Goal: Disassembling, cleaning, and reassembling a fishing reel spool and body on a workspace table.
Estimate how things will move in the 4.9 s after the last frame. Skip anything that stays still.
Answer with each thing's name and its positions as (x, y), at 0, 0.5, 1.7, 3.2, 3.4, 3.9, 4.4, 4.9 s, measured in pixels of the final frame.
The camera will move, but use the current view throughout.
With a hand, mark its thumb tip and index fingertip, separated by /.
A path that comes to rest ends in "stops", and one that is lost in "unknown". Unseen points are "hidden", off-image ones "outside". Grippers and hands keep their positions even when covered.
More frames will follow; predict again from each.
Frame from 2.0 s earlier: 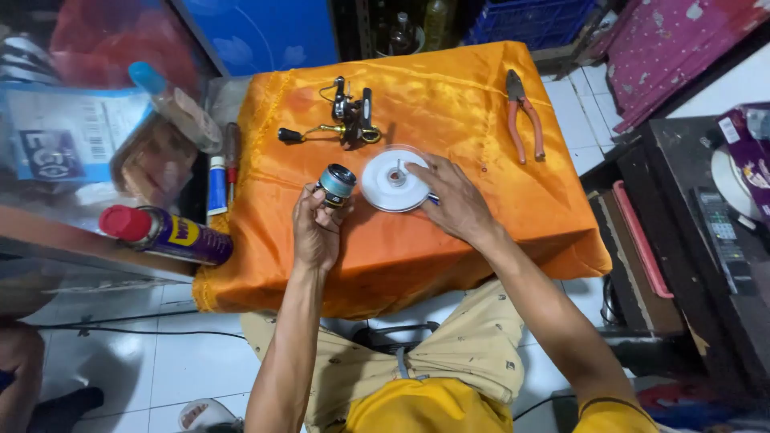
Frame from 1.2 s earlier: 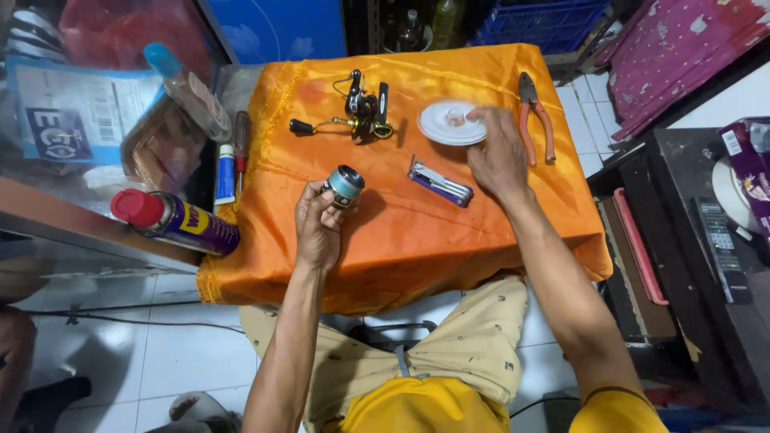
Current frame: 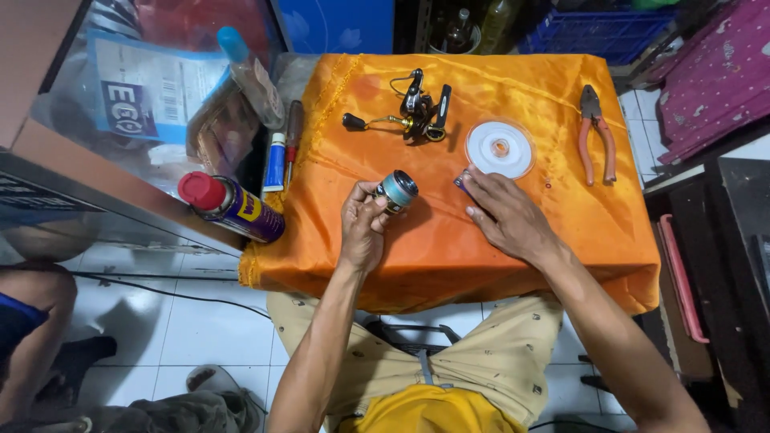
reel spool with teal line: (396, 190) (360, 190) (372, 176) (469, 119) (473, 121) (475, 125) (471, 131) (465, 128)
folding hex key set: (464, 184) (394, 166) (314, 137) stops
left hand: (385, 198)/(385, 186) (345, 203)/(349, 189) (353, 189)/(357, 173) (469, 141)/(473, 108) (476, 147)/(477, 107) (483, 148)/(475, 112) (491, 159)/(476, 116) (490, 151)/(462, 111)
right hand: (468, 209)/(458, 183) (398, 189)/(382, 167) (369, 168)/(363, 141) (492, 127)/(496, 119) (503, 121)/(501, 117) (512, 118)/(524, 96) (508, 126)/(510, 103) (490, 134)/(492, 126)

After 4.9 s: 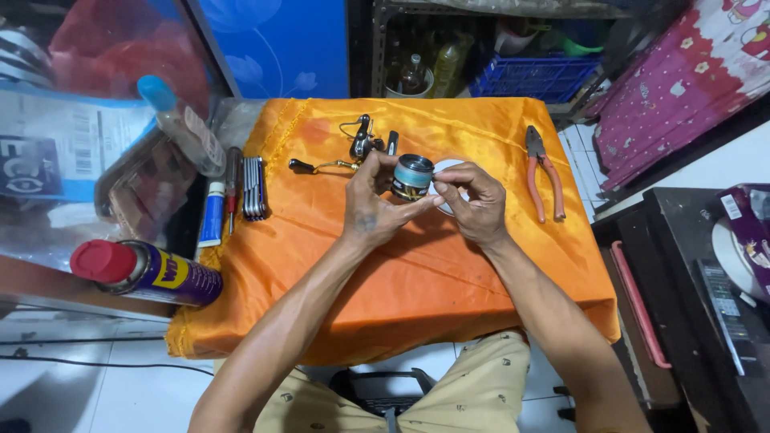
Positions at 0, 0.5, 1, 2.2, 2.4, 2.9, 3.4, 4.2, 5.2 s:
reel spool with teal line: (411, 177) (422, 180) (417, 186) (418, 207) (421, 206) (416, 196) (430, 197) (445, 203) (425, 201)
left hand: (438, 199)/(407, 160) (416, 173)/(433, 174) (401, 168)/(435, 195) (419, 173)/(435, 205) (413, 172)/(432, 201) (395, 157)/(429, 202) (428, 188)/(444, 174) (449, 225)/(442, 157) (418, 200)/(432, 163)
right hand: (437, 181)/(439, 174) (444, 184)/(446, 177) (455, 178)/(456, 174) (423, 183)/(420, 179) (432, 169)/(431, 163) (459, 184)/(459, 178) (473, 197)/(471, 190) (450, 230)/(456, 183) (458, 218)/(453, 210)

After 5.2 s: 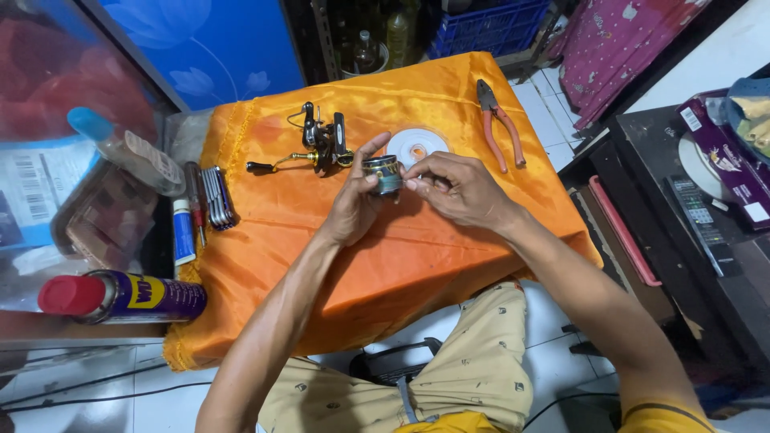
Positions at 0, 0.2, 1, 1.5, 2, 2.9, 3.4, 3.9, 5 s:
left hand: (373, 176)/(383, 137) (383, 176)/(382, 146) (358, 153)/(393, 146) (352, 151)/(395, 147) (369, 158)/(388, 149) (380, 165)/(384, 141) (382, 174)/(383, 140) (378, 175)/(384, 148) (382, 177)/(382, 142)
right hand: (412, 185)/(405, 179) (407, 184)/(405, 177) (414, 173)/(416, 169) (409, 178)/(411, 173) (397, 193)/(409, 166) (412, 169)/(411, 163) (409, 172)/(407, 166) (415, 155)/(413, 152) (413, 160)/(409, 161)

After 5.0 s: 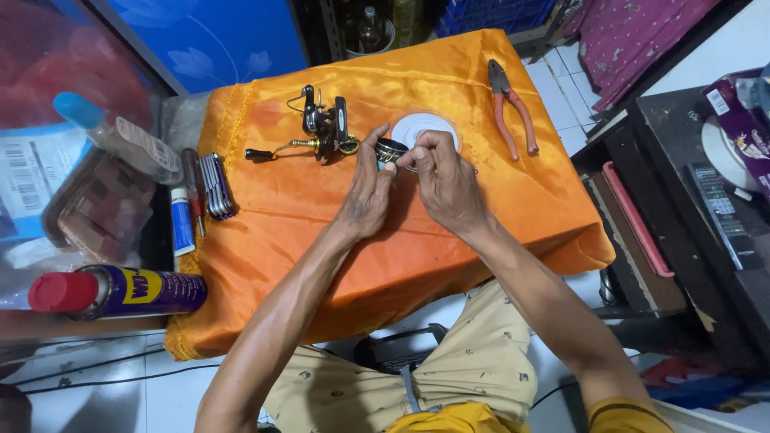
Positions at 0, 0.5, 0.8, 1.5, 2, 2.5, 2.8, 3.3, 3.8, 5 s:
reel spool with teal line: (390, 155) (389, 151) (390, 152) (389, 152) (386, 153) (385, 148) (387, 144) (411, 157) (403, 55) (395, 73)
left hand: (387, 165)/(387, 127) (384, 163)/(385, 124) (384, 163)/(387, 127) (384, 162)/(384, 123) (382, 164)/(381, 121) (374, 157)/(370, 120) (367, 146)/(375, 118) (415, 176)/(386, 126) (324, 108)/(286, 83) (348, 155)/(336, 124)
right hand: (420, 148)/(416, 149) (433, 147)/(428, 144) (431, 151)/(428, 149) (436, 158)/(431, 158) (412, 177)/(406, 181) (400, 192)/(397, 192) (399, 213)/(401, 209) (397, 181)/(412, 144) (396, 59)/(399, 56) (379, 88)/(399, 62)

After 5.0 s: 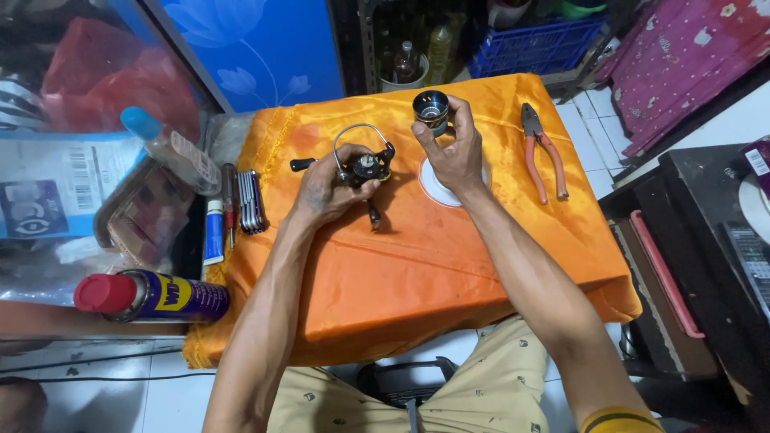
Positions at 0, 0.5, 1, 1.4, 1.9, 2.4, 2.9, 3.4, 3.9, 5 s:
reel spool with teal line: (431, 112) (475, 73) (527, 93) (485, 153) (442, 184) (450, 141) (458, 137) stops
black and gold fishing reel body: (366, 167) (364, 169) (361, 168) (373, 179) (338, 158) (336, 161) (346, 164) (348, 166) (341, 163) (341, 170)
small dark red washer: (506, 215) (506, 215) (506, 215) (506, 215) (506, 215) (506, 215) (506, 215) (506, 202) (477, 214) (410, 217)
left hand: (378, 185)/(369, 154) (372, 184)/(369, 159) (369, 182)/(365, 158) (379, 194)/(378, 170) (356, 167)/(345, 145) (355, 167)/(343, 147) (357, 174)/(350, 156) (365, 174)/(355, 153) (360, 171)/(349, 151) (359, 179)/(349, 159)
right hand: (414, 124)/(436, 102) (472, 71)/(484, 56) (517, 77)/(523, 61) (468, 166)/(481, 139) (430, 199)/(437, 163) (442, 159)/(453, 130) (471, 126)/(473, 112) (501, 193)/(491, 186) (477, 216)/(468, 209) (400, 159)/(391, 151)

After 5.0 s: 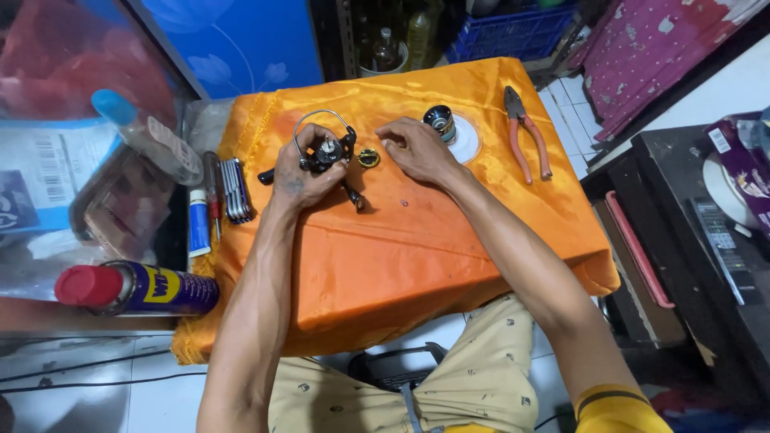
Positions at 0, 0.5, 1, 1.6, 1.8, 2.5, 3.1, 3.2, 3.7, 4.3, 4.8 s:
black and gold fishing reel body: (327, 153) (326, 151) (334, 154) (323, 154) (328, 156) (341, 161) (352, 159) stops
left hand: (346, 162)/(335, 142) (343, 162)/(333, 143) (354, 169)/(336, 144) (342, 165)/(326, 141) (346, 169)/(331, 146) (361, 176)/(344, 151) (367, 175)/(348, 150) stops
right hand: (386, 143)/(376, 134) (395, 132)/(388, 125) (385, 148)/(372, 132) (404, 178)/(404, 177) (406, 195)/(404, 192) (397, 200)/(401, 194) (375, 145)/(371, 141) (373, 145)/(369, 140) (364, 148)/(361, 137) stops

